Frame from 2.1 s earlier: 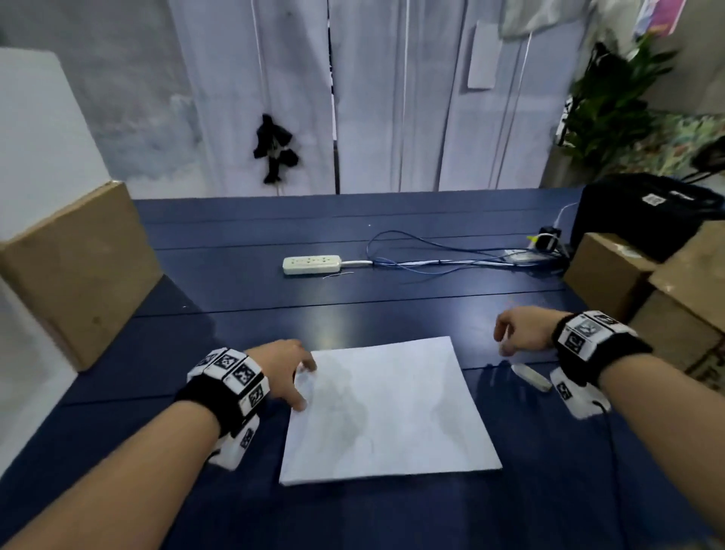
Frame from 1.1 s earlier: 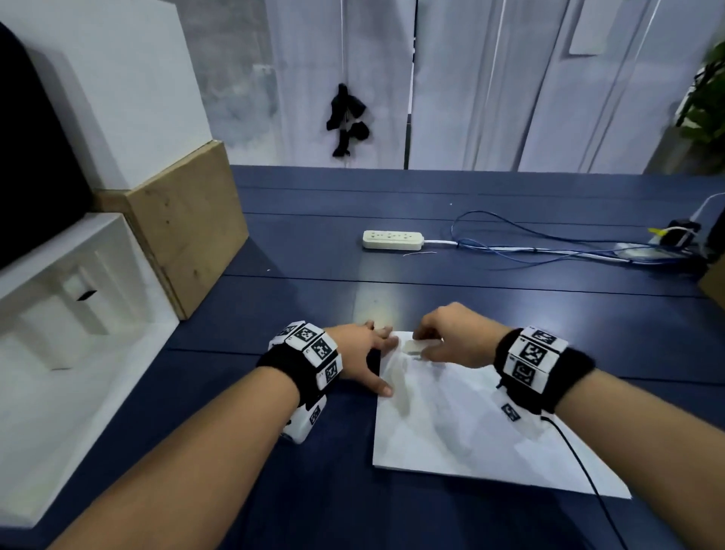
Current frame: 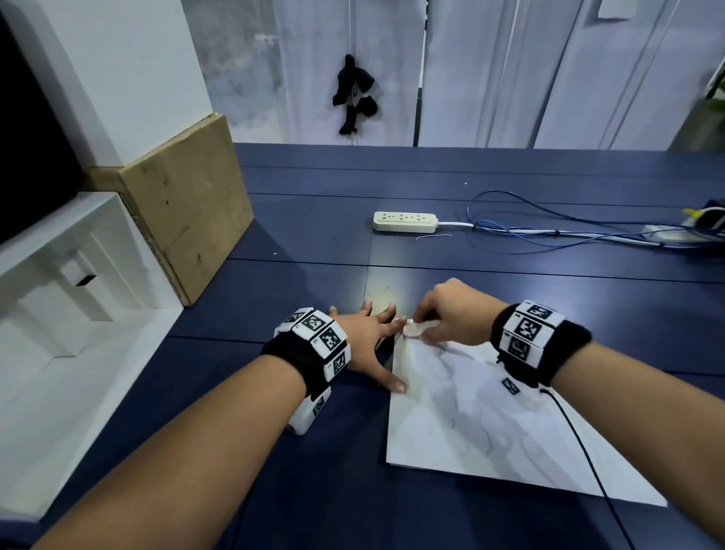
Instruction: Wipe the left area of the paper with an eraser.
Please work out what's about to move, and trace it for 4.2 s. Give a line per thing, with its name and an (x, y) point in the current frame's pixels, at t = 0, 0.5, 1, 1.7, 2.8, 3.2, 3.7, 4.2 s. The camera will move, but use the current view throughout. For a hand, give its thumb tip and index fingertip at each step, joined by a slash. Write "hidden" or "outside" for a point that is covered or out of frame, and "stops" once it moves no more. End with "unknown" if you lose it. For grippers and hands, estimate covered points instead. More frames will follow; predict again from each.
small white eraser: (420, 329) (421, 350) (424, 367) (428, 337) (428, 329) (428, 327) (431, 331) (436, 365)
right hand: (423, 335)/(417, 322) (428, 357)/(416, 345) (433, 377)/(419, 363) (430, 346)/(422, 335) (431, 335)/(424, 325) (430, 334)/(422, 323) (434, 341)/(426, 329) (445, 371)/(431, 360)

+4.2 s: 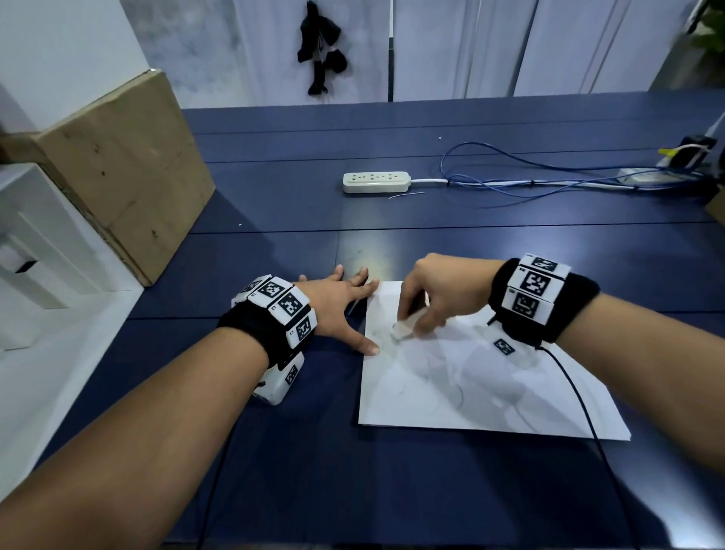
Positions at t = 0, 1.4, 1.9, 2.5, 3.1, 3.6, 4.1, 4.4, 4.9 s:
small white eraser: (409, 324) (405, 309) (408, 281) (411, 323) (409, 302) (417, 316) (422, 331) (416, 284) (414, 309)
left hand: (376, 353)/(376, 278) (377, 353)/(377, 279) (377, 352)/(377, 278) (376, 352)/(376, 278) (377, 353)/(377, 277) (378, 355)/(389, 285) (385, 343)/(384, 288) stops
right hand: (417, 330)/(403, 320) (413, 316)/(406, 306) (412, 291)/(412, 282) (420, 329)/(413, 320) (415, 309)/(411, 301) (423, 324)/(421, 313) (432, 336)/(423, 326) (419, 295)/(420, 286) (421, 318)/(417, 307)

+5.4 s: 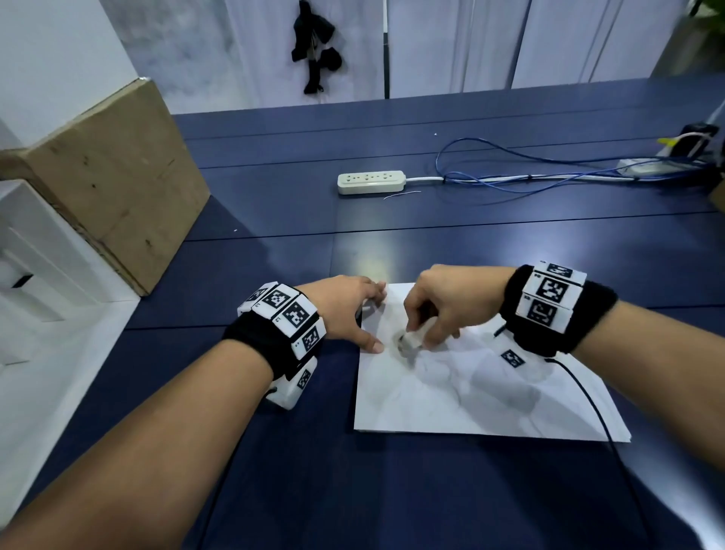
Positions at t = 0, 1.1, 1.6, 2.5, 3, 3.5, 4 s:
small white eraser: (416, 338) (413, 285) (417, 299) (419, 315) (424, 332) (421, 322) (419, 285)
right hand: (426, 343)/(418, 333) (416, 295)/(417, 285) (424, 309)/(422, 299) (430, 322)/(425, 313) (435, 340)/(430, 331) (430, 325)/(424, 315) (426, 296)/(422, 287)

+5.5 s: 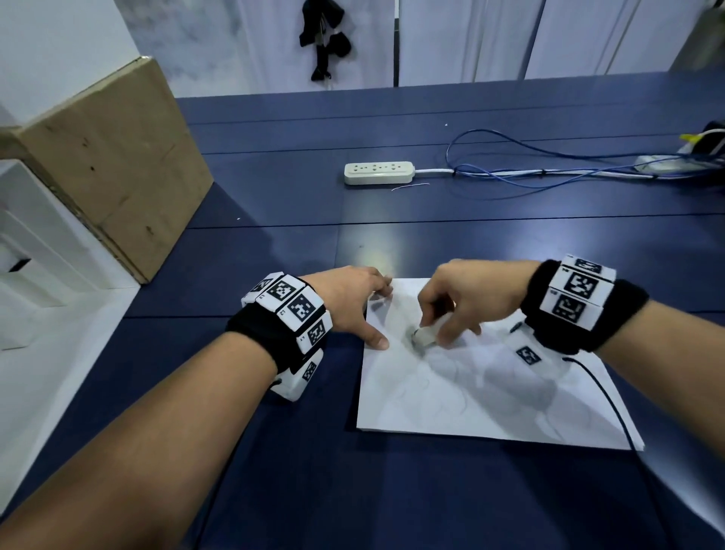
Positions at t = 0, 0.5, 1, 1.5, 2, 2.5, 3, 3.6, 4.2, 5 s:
small white eraser: (429, 332) (438, 321) (433, 277) (434, 277) (437, 287) (442, 331) (442, 330) (441, 277) (451, 328) (449, 304)
right hand: (442, 338)/(435, 329) (449, 328)/(441, 317) (439, 291)/(436, 279) (439, 287)/(439, 276) (443, 299)/(440, 288) (451, 335)/(443, 325) (454, 338)/(443, 329) (445, 286)/(443, 275) (459, 336)/(452, 326) (454, 317)/(455, 305)

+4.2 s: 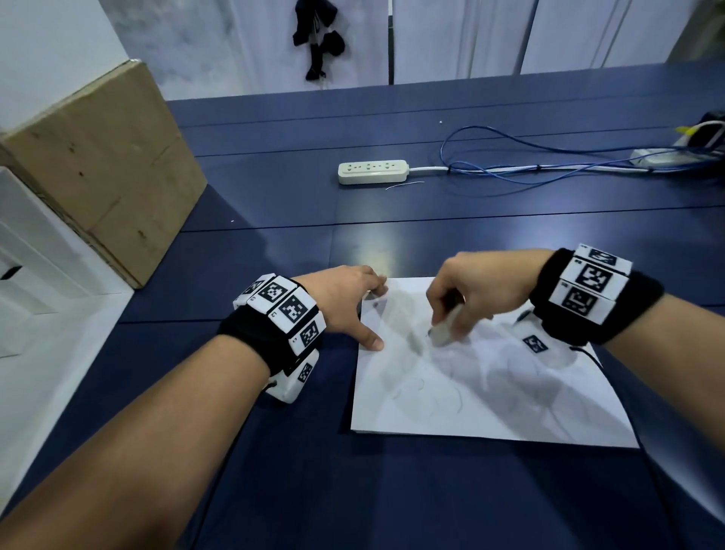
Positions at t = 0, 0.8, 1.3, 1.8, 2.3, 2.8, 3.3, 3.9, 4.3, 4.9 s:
small white eraser: (445, 328) (443, 304) (447, 333) (442, 298) (444, 272) (449, 278) (455, 325) (453, 303) (449, 305) (447, 288)
right hand: (454, 336)/(447, 325) (449, 316)/(449, 304) (458, 344)/(452, 332) (449, 309)/(447, 299) (448, 283)/(445, 273) (455, 290)/(454, 279) (458, 333)/(458, 324) (457, 314)/(452, 301) (451, 318)/(448, 304) (451, 302)/(453, 288)

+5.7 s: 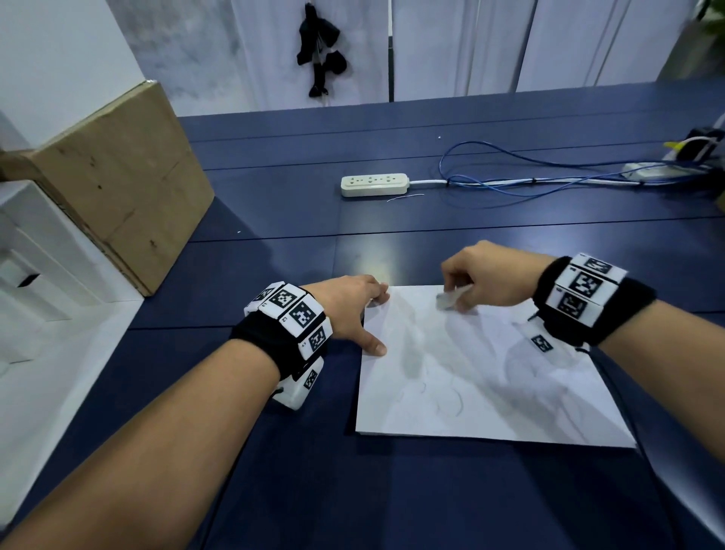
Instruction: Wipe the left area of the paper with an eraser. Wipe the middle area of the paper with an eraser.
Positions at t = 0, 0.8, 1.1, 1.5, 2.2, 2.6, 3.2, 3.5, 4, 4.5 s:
small white eraser: (452, 298) (455, 327) (456, 329) (392, 357) (390, 403) (389, 403) (393, 341) (392, 379) (405, 337) (408, 351)
left hand: (385, 347)/(382, 290) (385, 350)/(384, 295) (366, 415)/(376, 327) (366, 419)/(376, 327) (368, 421)/(376, 325) stops
right hand: (457, 308)/(456, 296) (463, 335)/(458, 325) (451, 338)/(460, 329) (384, 373)/(380, 352) (397, 415)/(387, 400) (394, 409)/(388, 397) (393, 350)/(387, 335) (397, 386)/(387, 371) (404, 344)/(399, 331) (411, 360)/(406, 345)

